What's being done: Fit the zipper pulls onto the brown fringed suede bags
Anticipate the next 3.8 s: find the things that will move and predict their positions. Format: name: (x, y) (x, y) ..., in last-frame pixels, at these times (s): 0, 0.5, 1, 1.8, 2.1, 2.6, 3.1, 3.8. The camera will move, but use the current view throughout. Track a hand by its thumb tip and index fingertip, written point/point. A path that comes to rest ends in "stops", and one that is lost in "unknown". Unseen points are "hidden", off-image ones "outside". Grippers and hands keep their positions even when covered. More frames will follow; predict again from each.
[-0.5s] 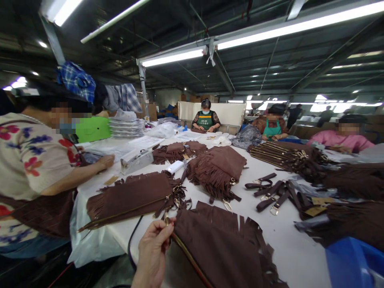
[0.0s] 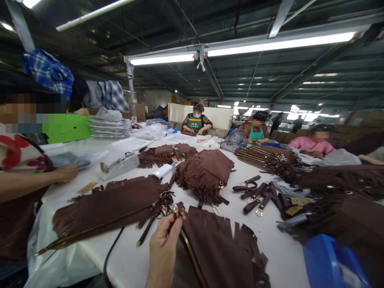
brown fringed suede bag: (219, 252) (233, 259) (233, 268) (235, 276) (237, 277) (234, 276) stops
left hand: (181, 219)/(181, 218) (197, 252)/(200, 235) (195, 267)/(204, 248) (191, 272)/(202, 256) (201, 281)/outside (200, 273)/(199, 287) (196, 273)/outside (191, 274)/outside

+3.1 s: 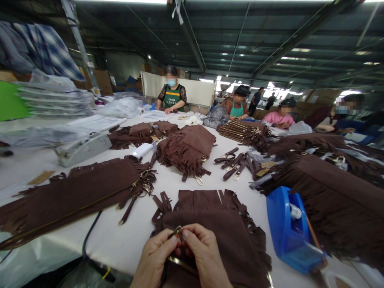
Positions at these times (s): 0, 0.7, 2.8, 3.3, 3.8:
right hand: (182, 230)/(178, 236) (180, 233)/(176, 241) (176, 241)/(172, 243) (172, 246)/(168, 246) (173, 243)/(169, 252)

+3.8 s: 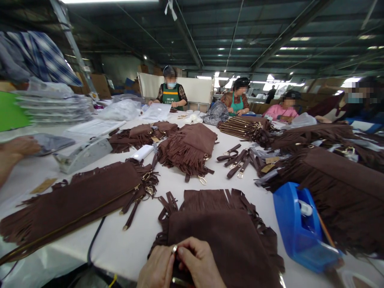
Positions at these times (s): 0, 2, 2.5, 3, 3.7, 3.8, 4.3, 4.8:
right hand: (178, 248)/(176, 257) (183, 255)/(184, 257) (181, 248)/(174, 250) (183, 248)/(178, 258) (185, 248)/(180, 257) (185, 251)/(180, 257) (180, 243)/(175, 252) (182, 246)/(182, 255)

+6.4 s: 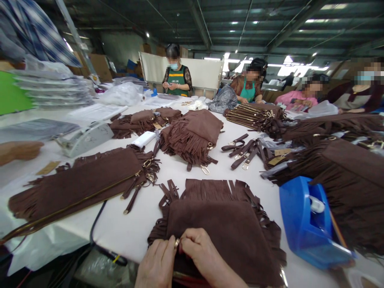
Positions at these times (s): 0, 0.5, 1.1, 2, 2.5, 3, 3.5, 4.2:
left hand: (165, 254)/(173, 240) (165, 256)/(174, 238) (164, 259)/(171, 243) (168, 250)/(174, 237) (167, 253)/(173, 238) (169, 251)/(175, 239) (167, 247)/(173, 238) (168, 246)/(173, 236)
right hand: (184, 245)/(182, 254) (183, 244)/(180, 253) (182, 248)/(179, 254) (181, 238)/(179, 245) (181, 244)/(178, 248) (180, 246)/(179, 249) (178, 245)/(179, 250) (182, 238)/(174, 245)

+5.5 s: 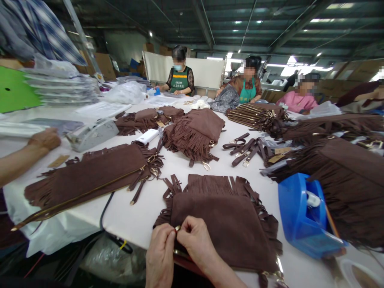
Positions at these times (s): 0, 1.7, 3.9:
left hand: (171, 233)/(174, 233) (176, 236)/(184, 223) unknown

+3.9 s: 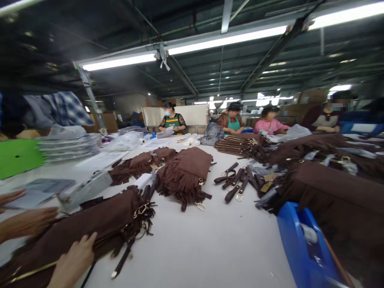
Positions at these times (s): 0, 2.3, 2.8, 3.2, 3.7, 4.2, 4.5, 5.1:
brown fringed suede bag: (189, 166) (192, 240) (194, 237) stops

